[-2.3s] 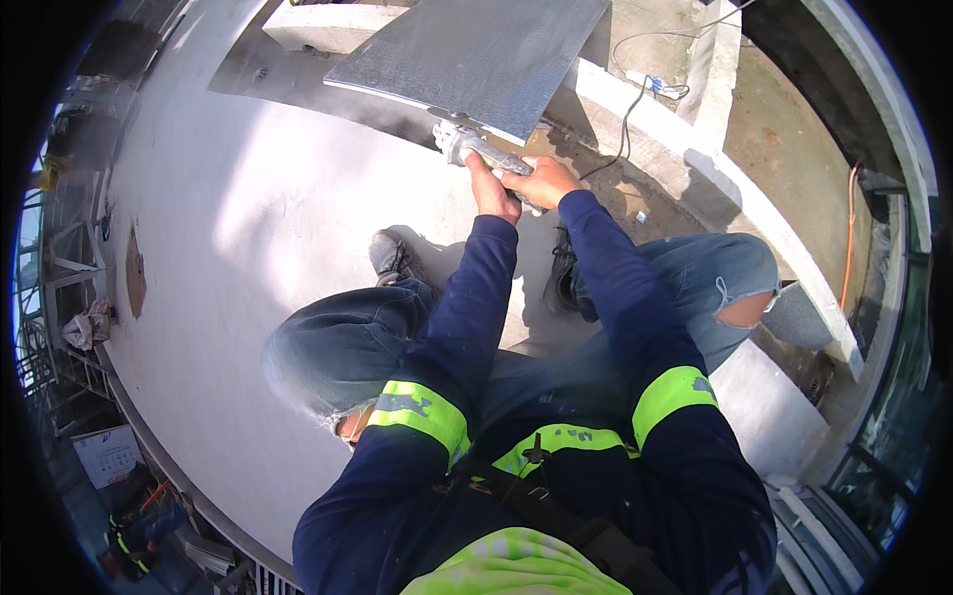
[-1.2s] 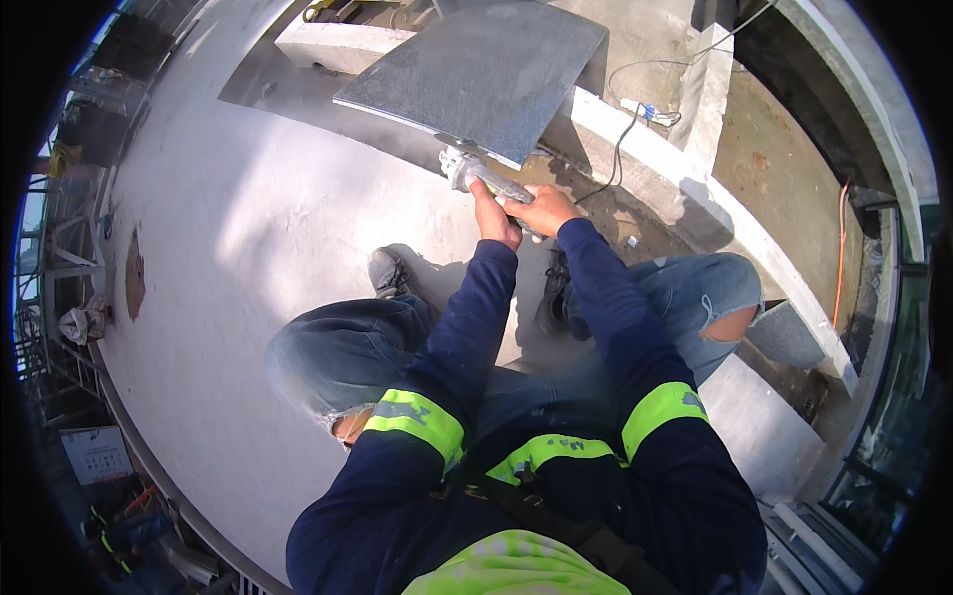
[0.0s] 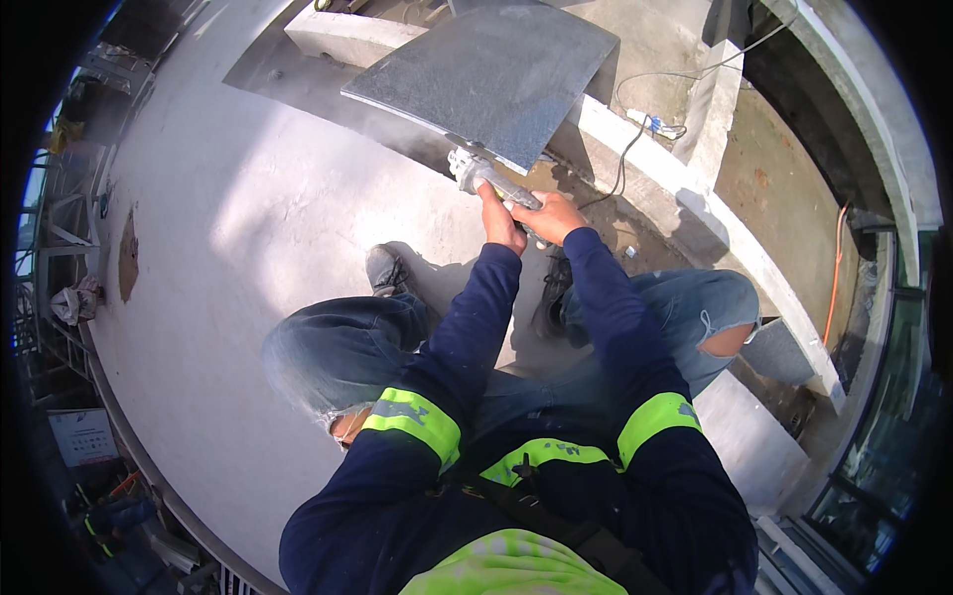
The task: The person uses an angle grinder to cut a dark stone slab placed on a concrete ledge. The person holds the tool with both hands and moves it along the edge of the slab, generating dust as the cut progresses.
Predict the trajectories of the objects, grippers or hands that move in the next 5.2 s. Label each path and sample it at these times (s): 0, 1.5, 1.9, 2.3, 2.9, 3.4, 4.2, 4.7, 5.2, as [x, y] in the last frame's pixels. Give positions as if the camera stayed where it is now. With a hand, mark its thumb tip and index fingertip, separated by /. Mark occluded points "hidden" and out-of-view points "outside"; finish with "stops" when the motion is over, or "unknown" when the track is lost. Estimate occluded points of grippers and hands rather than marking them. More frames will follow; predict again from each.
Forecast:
grey angle grinder: [493, 181] [497, 181] [501, 185] [499, 184] [502, 184] [506, 187] stops
left hand: [473, 180]/[503, 176] [475, 181]/[507, 177] [479, 185]/[510, 181] [478, 183]/[509, 179] [481, 185]/[514, 182] [486, 188]/[518, 184] stops
right hand: [505, 206]/[519, 202] [509, 208]/[524, 207] [515, 215]/[529, 211] [512, 211]/[527, 207] [516, 213]/[531, 210] [521, 216]/[535, 212] stops

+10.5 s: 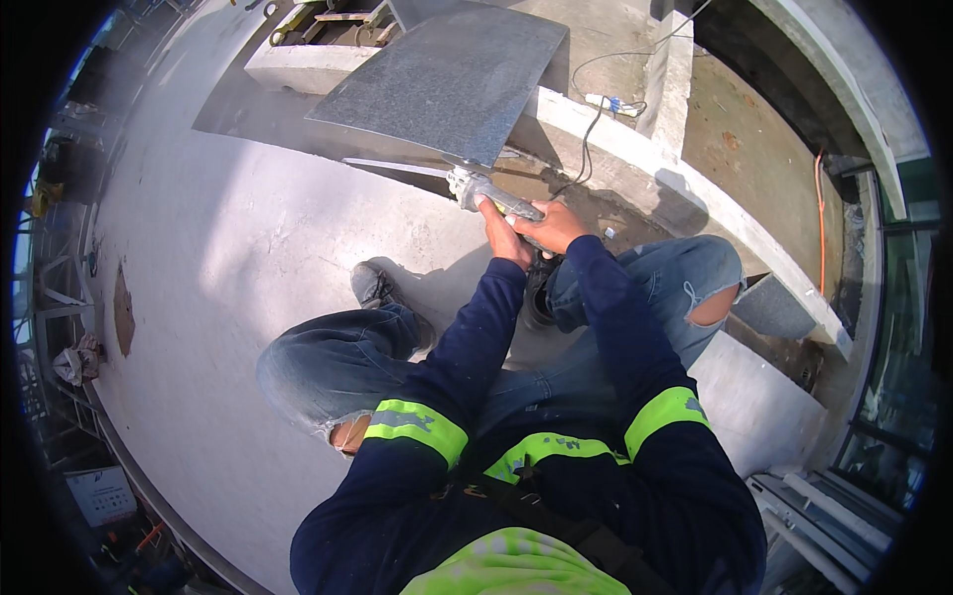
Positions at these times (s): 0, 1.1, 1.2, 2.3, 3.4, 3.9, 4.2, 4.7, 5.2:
grey angle grinder: [493, 195] [493, 200] [493, 195] [462, 181] [365, 149] [324, 146] [331, 179] [385, 146] [686, 2]
left hand: [473, 197]/[504, 191] [477, 204]/[509, 197] [477, 202]/[508, 195] [442, 185]/[478, 175] [346, 152]/[373, 141] [307, 152]/[335, 139] [323, 180]/[346, 177] [412, 146]/[414, 146] [564, 63]/outside
right hand: [509, 222]/[526, 211] [514, 226]/[533, 215] [513, 225]/[531, 212] [480, 204]/[504, 184] [374, 162]/[398, 151] [327, 157]/[355, 142] [349, 198]/[367, 175] [417, 187]/[431, 171] [641, 78]/[660, 54]

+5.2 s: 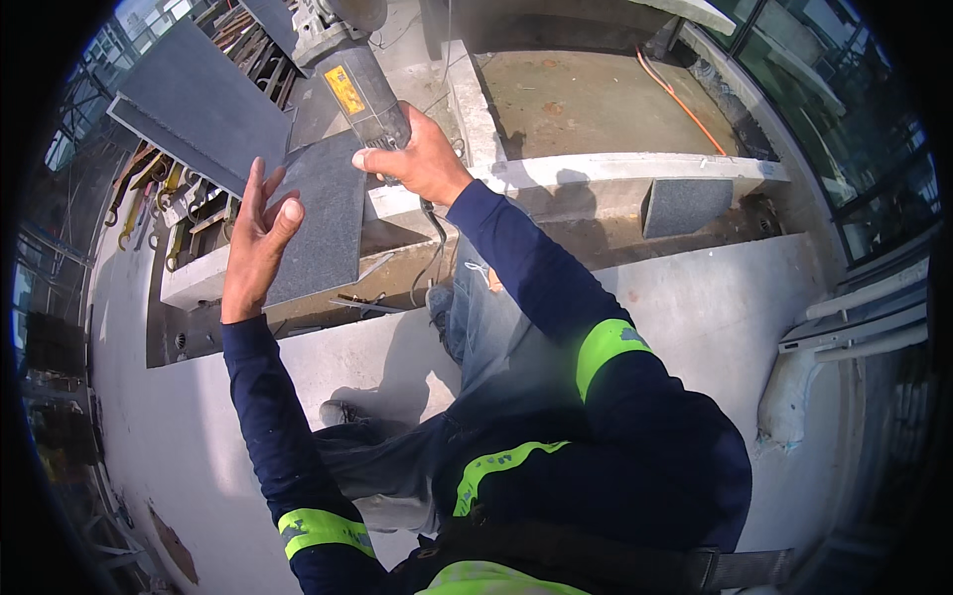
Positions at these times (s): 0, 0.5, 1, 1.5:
grey angle grinder: [354, 77] [639, 182] [626, 315] [621, 316]
left hand: [296, 205]/[260, 169] [236, 364]/[225, 353] [244, 347]/[235, 341] [251, 362]/[240, 358]
right hand: [360, 161]/[375, 125] [609, 217]/[630, 217] [596, 342]/[616, 350] [592, 340]/[614, 349]

